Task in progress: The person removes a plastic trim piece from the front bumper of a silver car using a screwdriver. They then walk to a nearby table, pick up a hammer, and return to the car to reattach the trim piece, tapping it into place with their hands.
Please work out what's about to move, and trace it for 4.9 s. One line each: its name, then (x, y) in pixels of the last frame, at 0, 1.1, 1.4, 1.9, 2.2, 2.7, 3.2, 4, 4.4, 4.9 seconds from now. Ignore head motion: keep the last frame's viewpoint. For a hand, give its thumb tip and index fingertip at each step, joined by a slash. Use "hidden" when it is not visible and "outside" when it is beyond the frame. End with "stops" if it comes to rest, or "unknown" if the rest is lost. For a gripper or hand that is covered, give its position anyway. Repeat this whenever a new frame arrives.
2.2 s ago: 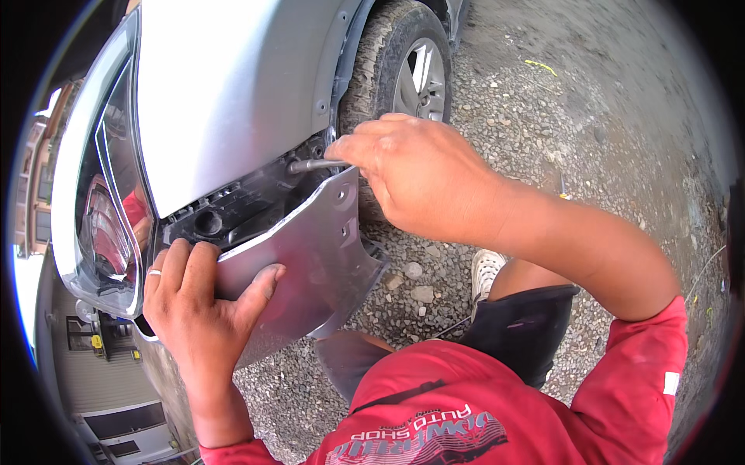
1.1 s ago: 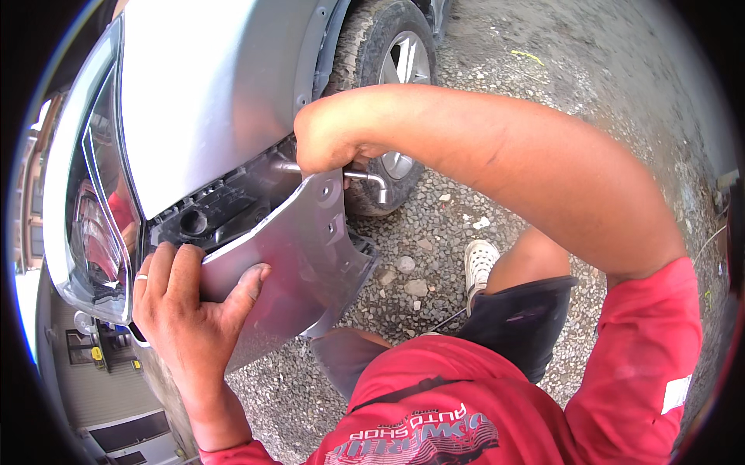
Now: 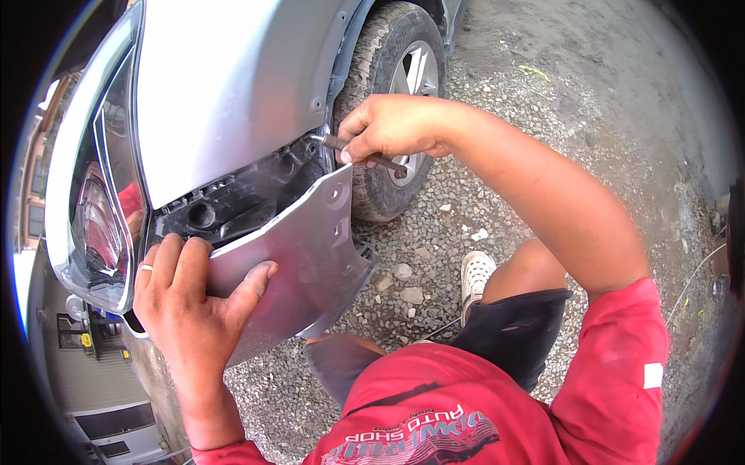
silver front bumper: (297, 260) (306, 259) (300, 266) (297, 266) (296, 264) (292, 258) (294, 268) (287, 235) (237, 265) (237, 265)
black plastic bumper bracket: (236, 193) (236, 193) (236, 193) (236, 193) (241, 202) (245, 195) (283, 196) (491, 116) (467, 155) (386, 194)
left hand: (264, 268)/(201, 270) (271, 272)/(199, 277) (270, 285)/(200, 282) (263, 282)/(201, 283) (265, 270)/(206, 282) (265, 258)/(206, 270) (265, 274)/(201, 289) (266, 246)/(220, 202) (413, 315)/(362, 226) (403, 294)/(379, 238)
right hand: (345, 161)/(347, 165) (490, 208)/(492, 197) (368, 165)/(343, 183) (329, 147)/(293, 162) (327, 147)/(294, 164) (320, 151)/(306, 161) (323, 147)/(310, 156) (567, 73)/(538, 65) (531, 75)/(503, 81) (512, 85)/(477, 104)

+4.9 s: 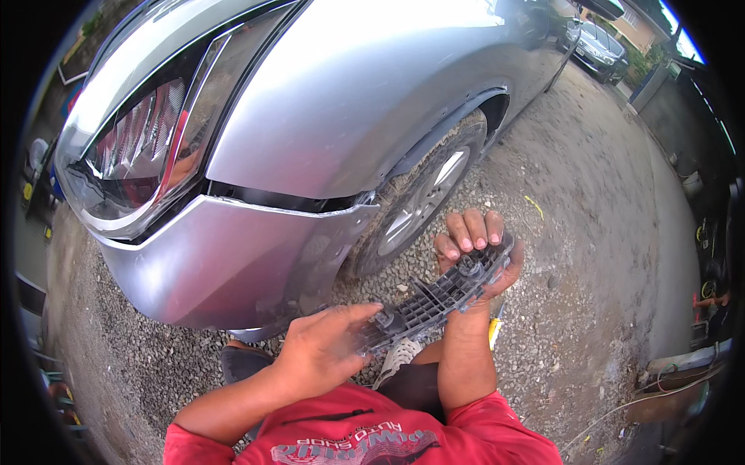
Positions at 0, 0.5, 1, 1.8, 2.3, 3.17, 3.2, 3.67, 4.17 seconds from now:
black plastic bumper bracket: (433, 301) (422, 303) (413, 302) (386, 298) (387, 341) (454, 397) (445, 405) hidden hidden
left hand: (368, 356)/(374, 307) (366, 359)/(356, 287) (378, 365)/(365, 291) (361, 344)/(341, 267) (344, 317)/(361, 296) (464, 433)/(453, 391) (461, 439)/(447, 396) unknown
right hand: (529, 244)/(498, 246) (518, 248)/(492, 250) (502, 240)/(481, 244) (482, 262)/(463, 256) (486, 307)/(454, 299) (394, 346)/(399, 343) (397, 348)/(402, 346) (458, 354)/(456, 348) (337, 433)/(337, 427)

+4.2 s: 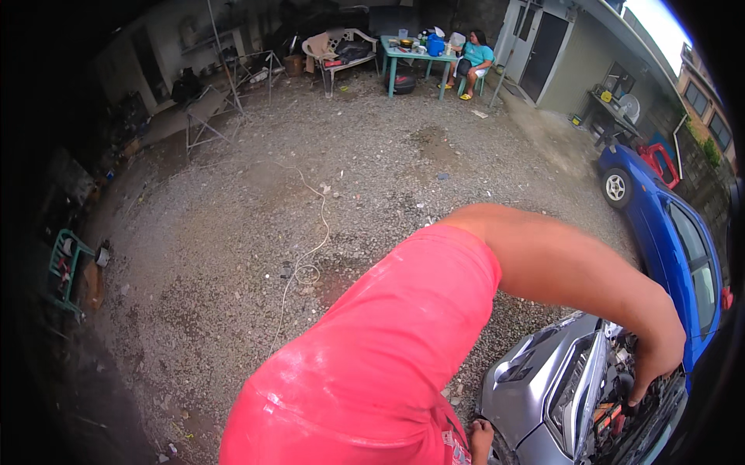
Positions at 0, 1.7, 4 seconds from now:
black plastic bumper bracket: (630, 407) (101, 50) (257, 73)
left hand: (628, 410)/(654, 375) (145, 40)/(146, 29) (265, 68)/(268, 67)
right hand: (473, 427)/(472, 426) (141, 94)/(136, 93) (301, 116)/(302, 124)

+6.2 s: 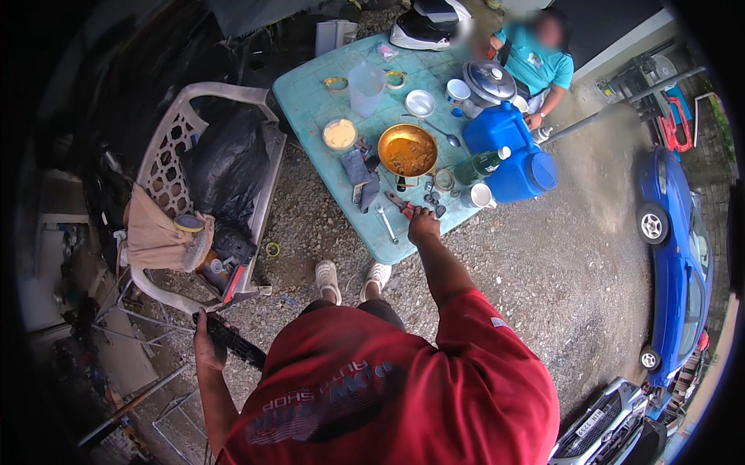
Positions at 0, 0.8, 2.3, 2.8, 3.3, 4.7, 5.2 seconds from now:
black plastic bumper bracket: (235, 342) (209, 244) (202, 239) (218, 239) (227, 232) (240, 223) (229, 220)
red-handled pliers: (402, 206) (336, 223) (240, 231) (255, 231) (250, 237) (270, 232) (268, 235)
left hand: (198, 307)/(212, 315) (171, 195)/(197, 204) (162, 185)/(202, 186) (192, 167)/(227, 183) (195, 155)/(236, 177) (202, 144)/(219, 157) (218, 176)/(224, 164)
right hand: (413, 222)/(419, 212) (353, 264)/(345, 249) (281, 272)/(273, 232) (286, 290)/(267, 245) (288, 300)/(267, 272) (305, 277)/(300, 219) (297, 277)/(297, 223)

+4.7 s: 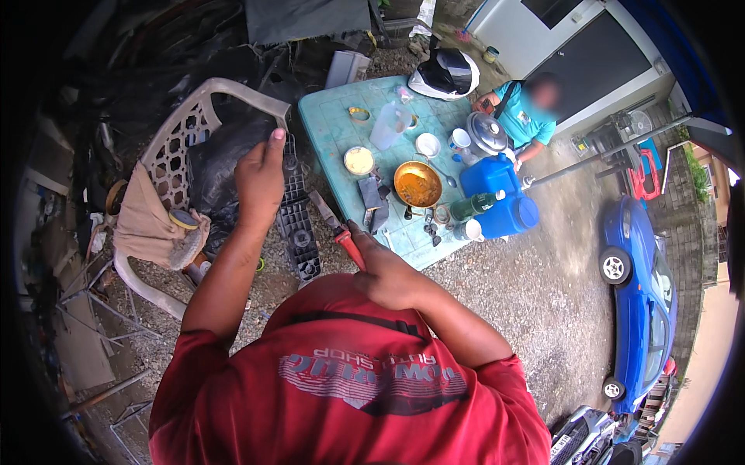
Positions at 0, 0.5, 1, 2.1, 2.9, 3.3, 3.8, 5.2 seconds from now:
black plastic bumper bracket: (296, 219) (289, 213) (274, 216) (200, 266) (206, 249) (223, 264) (228, 266) (222, 301)
red-handled pliers: (338, 229) (337, 233) (325, 235) (222, 260) (231, 248) (245, 245) (197, 248) (411, 238)
left hand: (280, 134)/(285, 152) (294, 168)/(290, 160) (294, 191)/(280, 163) (183, 234)/(181, 223) (172, 209)/(206, 222) (200, 214)/(230, 233) (223, 229)/(244, 250) (224, 293)/(225, 285)
right hand: (358, 275)/(355, 225) (345, 277)/(347, 229) (328, 276)/(330, 237) (253, 289)/(248, 264) (259, 263)/(258, 237) (273, 247)/(263, 227) (237, 238)/(216, 222) (401, 267)/(409, 252)

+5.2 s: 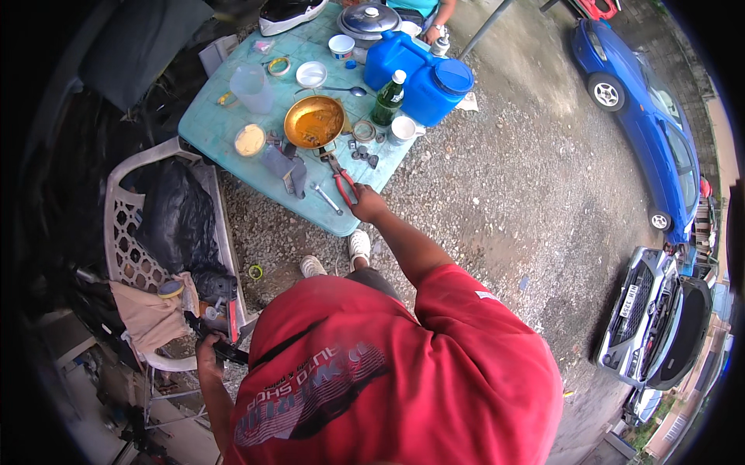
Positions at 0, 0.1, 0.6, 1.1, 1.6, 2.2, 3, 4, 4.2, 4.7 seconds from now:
black plastic bumper bracket: (219, 342) (220, 333) (222, 268) (352, 330) (466, 456) (392, 460) (524, 457) (597, 437) (600, 434) (610, 420)
left hand: (215, 335)/(214, 327) (217, 328)/(216, 317) (227, 257)/(223, 249) (359, 317)/(353, 310) (468, 458)/(471, 445) (473, 410)/(472, 395) (548, 423)/(545, 421) (598, 438)/(602, 434) (600, 435)/(605, 429) (612, 417)/(615, 412)
right hand: (357, 207)/(359, 186) (373, 220)/(375, 202) (429, 339)/(432, 340) (393, 383)/(400, 376) (463, 464)/(469, 460) (396, 463)/(393, 463) (518, 463)/(518, 461) (591, 443)/(592, 439) (595, 439)/(596, 435) (608, 426)/(609, 422)

